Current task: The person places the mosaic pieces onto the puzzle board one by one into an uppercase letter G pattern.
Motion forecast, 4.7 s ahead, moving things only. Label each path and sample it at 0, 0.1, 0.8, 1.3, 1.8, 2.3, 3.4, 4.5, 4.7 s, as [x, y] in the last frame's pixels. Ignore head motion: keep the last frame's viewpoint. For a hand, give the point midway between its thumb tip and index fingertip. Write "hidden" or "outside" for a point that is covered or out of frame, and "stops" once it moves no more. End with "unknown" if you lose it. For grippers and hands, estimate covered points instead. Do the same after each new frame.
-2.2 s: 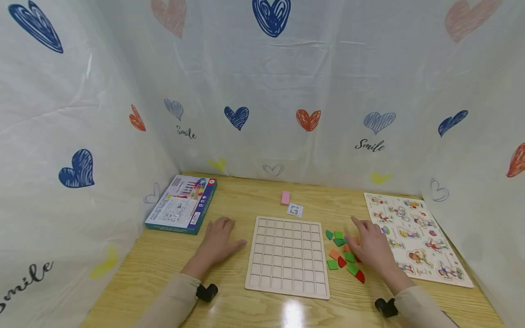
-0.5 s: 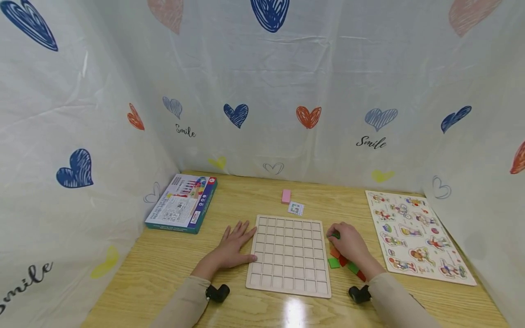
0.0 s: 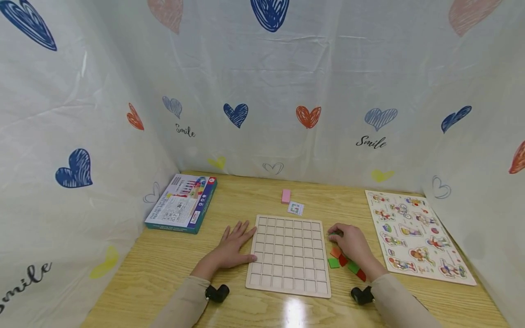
dark green quarter-circle tile: [331, 235] [331, 234] [323, 228] [309, 227] [290, 226] [274, 230] stops
right hand: [328, 238] [328, 238] [320, 232] [305, 229] [288, 225] [271, 228] [268, 234] [307, 233] [318, 234]

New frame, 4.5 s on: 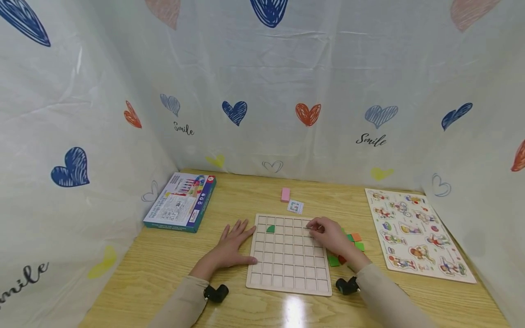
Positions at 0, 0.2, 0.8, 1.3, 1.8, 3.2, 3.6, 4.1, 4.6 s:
light green square tile: hidden hidden [340, 230] [341, 231] [333, 228] [280, 228] stops
right hand: [307, 232] [317, 232] [338, 231] [339, 233] [332, 228] [278, 229] [276, 232] [280, 230] [314, 230]

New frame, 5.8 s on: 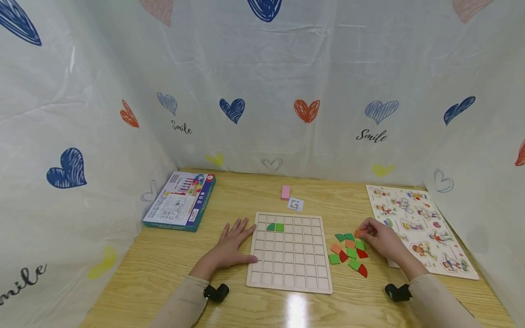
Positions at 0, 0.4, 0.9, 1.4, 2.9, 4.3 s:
orange square tile: [358, 233] [346, 227] [312, 228] [293, 228] [289, 228] [289, 228]
right hand: [360, 235] [344, 227] [309, 228] [290, 228] [308, 228] [337, 238]

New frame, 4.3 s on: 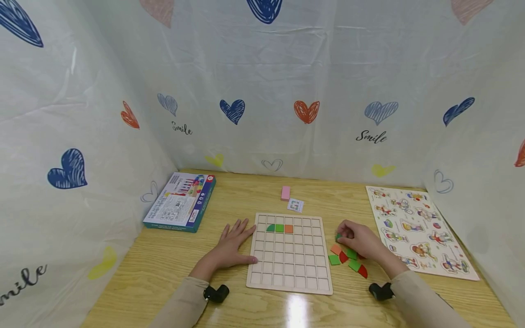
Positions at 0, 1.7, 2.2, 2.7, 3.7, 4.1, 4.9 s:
dark green quarter-circle tile: [339, 236] [297, 230] stops
right hand: [337, 238] [294, 232] [296, 231] [328, 233] [336, 247] [334, 254] [334, 260]

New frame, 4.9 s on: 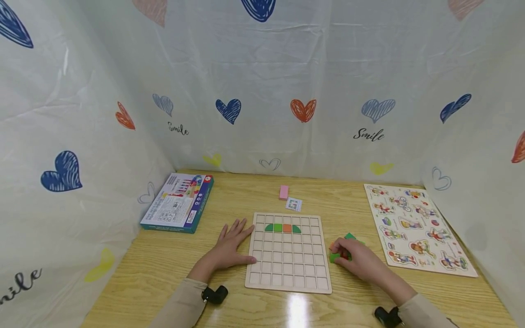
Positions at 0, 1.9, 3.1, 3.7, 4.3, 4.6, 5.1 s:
light green square tile: [334, 257] [267, 236] stops
orange square tile: [334, 248] [334, 248] [334, 248] [334, 248] [336, 247] [334, 246] [322, 242]
right hand: [332, 259] [265, 237] [294, 242] [329, 244] [332, 251] [330, 248] [317, 244]

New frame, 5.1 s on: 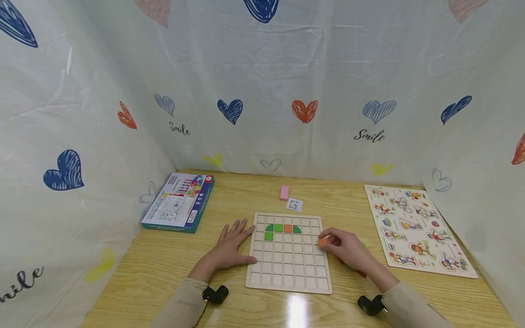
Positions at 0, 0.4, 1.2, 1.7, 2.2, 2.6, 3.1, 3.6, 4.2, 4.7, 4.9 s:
orange square tile: [322, 242] [297, 243] [268, 244] stops
light green square tile: [360, 245] [360, 245] [360, 245] [360, 245] [360, 245] [360, 245] [360, 245] [359, 245] [357, 245] [336, 243] [321, 245]
right hand: [318, 244] [293, 245] [264, 246] [264, 249] [277, 247] [306, 244] [347, 242] [359, 248] [356, 246] [334, 242] [319, 244]

